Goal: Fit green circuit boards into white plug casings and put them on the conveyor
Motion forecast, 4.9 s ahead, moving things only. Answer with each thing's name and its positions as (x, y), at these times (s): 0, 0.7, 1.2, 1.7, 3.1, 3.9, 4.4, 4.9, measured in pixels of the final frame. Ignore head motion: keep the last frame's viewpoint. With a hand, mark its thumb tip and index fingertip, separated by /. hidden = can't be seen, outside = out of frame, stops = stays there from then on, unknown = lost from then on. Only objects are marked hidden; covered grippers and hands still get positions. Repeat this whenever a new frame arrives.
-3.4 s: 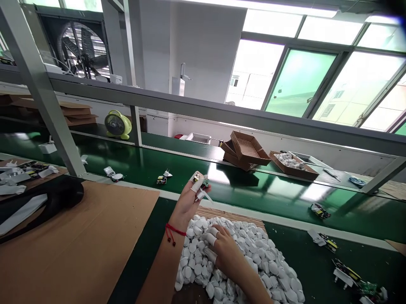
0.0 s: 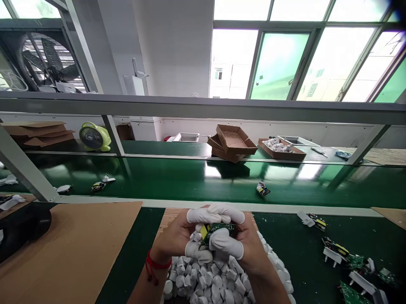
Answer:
green circuit board with white plug: (214, 232) (204, 236) (202, 232) (201, 243) (203, 231) (202, 228) (203, 225) (210, 218)
small white pad: (218, 238) (206, 243) (209, 233) (210, 246) (211, 229) (209, 227) (211, 225) (215, 216)
left hand: (209, 281)/(224, 228) (196, 282)/(216, 228) (199, 272)/(218, 214) (195, 292)/(220, 229) (208, 267)/(213, 214) (202, 262)/(211, 208) (204, 261)/(212, 208) (215, 247)/(208, 207)
right hand: (212, 241)/(204, 215) (208, 236)/(198, 214) (209, 233)/(204, 201) (214, 239)/(196, 211) (203, 235)/(198, 195) (206, 229)/(199, 194) (206, 231)/(206, 189) (203, 222)/(205, 222)

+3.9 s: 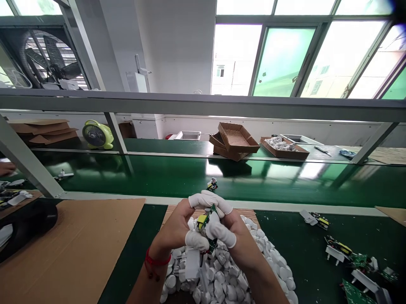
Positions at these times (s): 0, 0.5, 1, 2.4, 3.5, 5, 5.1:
green circuit board with white plug: (206, 225) (207, 222) (213, 215) (214, 222) (215, 208) (209, 210) (210, 213)
small white pad: (213, 224) (215, 222) (219, 213) (218, 224) hidden hidden hidden
left hand: (206, 258)/(215, 205) (208, 257)/(216, 205) (218, 243)/(212, 204) (213, 251)/(212, 212) (222, 221)/(225, 200) (216, 221)/(216, 189) (218, 231)/(217, 192)
right hand: (210, 225)/(202, 191) (210, 227)/(209, 186) (207, 218)/(208, 219) (225, 219)/(209, 231) (228, 203)/(216, 190) unknown

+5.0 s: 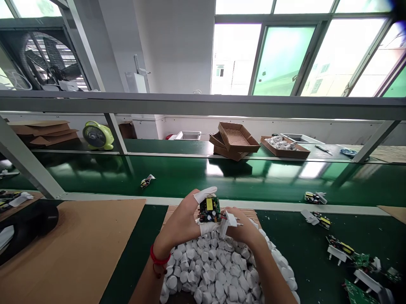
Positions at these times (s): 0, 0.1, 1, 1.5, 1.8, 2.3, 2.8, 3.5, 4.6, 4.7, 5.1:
green circuit board with white plug: (210, 210) (211, 214) (212, 247) (215, 250) (211, 251) (211, 257) (204, 257) (208, 265) (209, 237) (213, 234) (214, 228)
small white pad: hidden hidden (222, 238) (225, 242) (221, 245) (221, 249) (219, 245) (221, 257) (220, 229) (224, 225) (222, 219)
left hand: (217, 222)/(216, 189) (219, 231)/(217, 192) (208, 296)/(216, 194) (205, 299)/(214, 188) outside/(217, 187) outside/(212, 186) (178, 293)/(209, 186) outside/(215, 206) (208, 276)/(212, 189) (218, 265)/(214, 188) (220, 252)/(216, 188)

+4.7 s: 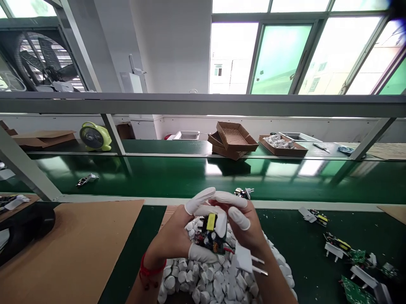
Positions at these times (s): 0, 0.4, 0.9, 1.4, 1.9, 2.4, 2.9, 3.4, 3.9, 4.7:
green circuit board with white plug: hidden (199, 226) (181, 221) (171, 178) (164, 190) (99, 175) stops
green circuit board with white plug: (337, 245) (337, 245) (337, 245) (337, 245) (337, 245) (337, 245) (337, 245) (314, 228) (297, 216) (167, 203)
small white pad: (221, 225) (219, 219) (216, 211) hidden hidden hidden hidden hidden hidden hidden
left hand: (214, 265)/(211, 188) (216, 251)/(213, 188) (219, 243)/(212, 184) (172, 183)/(170, 173) (156, 195)/(161, 188) (158, 184)/(158, 181) (149, 184)/(144, 183) (174, 183)/(176, 182) (171, 182)/(173, 182) (194, 199)/(202, 184)
right hand: (229, 211)/(217, 200) (228, 202)/(213, 209) (224, 204)/(214, 200) (235, 191)/(225, 186) (254, 183)/(240, 187) (248, 188)/(238, 190) (294, 217)/(290, 209) (322, 243)/(315, 236) (295, 212)/(290, 203) (207, 195)/(213, 192)

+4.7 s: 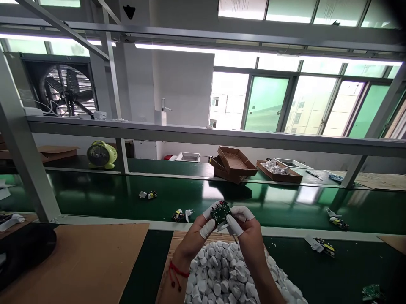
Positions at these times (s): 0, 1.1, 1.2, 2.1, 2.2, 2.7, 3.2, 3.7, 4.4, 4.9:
green circuit board with white plug: (221, 214) (188, 205) (188, 204) (217, 220) (232, 220) (233, 224) (237, 231) (239, 245) (234, 255) (233, 261)
small white pad: hidden hidden hidden hidden hidden (220, 233) (224, 246) (230, 260) (231, 269) (233, 275)
left hand: (214, 220)/(219, 205) (175, 206)/(181, 195) (173, 205)/(180, 194) (204, 237)/(203, 208) (209, 244)/(209, 211) (211, 260)/(214, 214) (218, 268)/(223, 221) (224, 284)/(235, 237) outside/(240, 259) outside/(237, 265)
right hand: (226, 216)/(230, 213) (202, 267)/(192, 268) (203, 264)/(195, 265) (230, 223)/(226, 215) (228, 227)/(226, 220) (223, 235)/(223, 219) (227, 254)/(214, 213) (232, 273)/(220, 226) (232, 297)/(215, 247) outside/(208, 243)

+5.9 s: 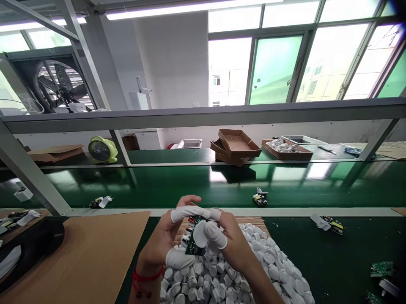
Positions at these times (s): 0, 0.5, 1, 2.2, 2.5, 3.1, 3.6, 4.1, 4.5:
green circuit board with white plug: (196, 236) (206, 236) (206, 235) (194, 203) (220, 198) (189, 206) (193, 209) (206, 234) (202, 244)
small white pad: (201, 234) (211, 235) (213, 234) hidden hidden hidden hidden hidden hidden
left hand: (195, 271)/(203, 217) (201, 273)/(215, 214) (204, 264)/(215, 213) (202, 204)/(193, 187) (205, 209)/(203, 184) (197, 211)/(194, 190) (201, 217)/(194, 188) (215, 256)/(217, 204) (225, 279)/(200, 185)
right hand: (201, 224)/(193, 227) (208, 219)/(207, 244) (210, 224)/(213, 239) (207, 220)/(200, 202) (228, 202)/(222, 205) (211, 218)/(205, 223) (212, 236)/(201, 238) (205, 215)/(199, 209) (219, 234)/(210, 229)

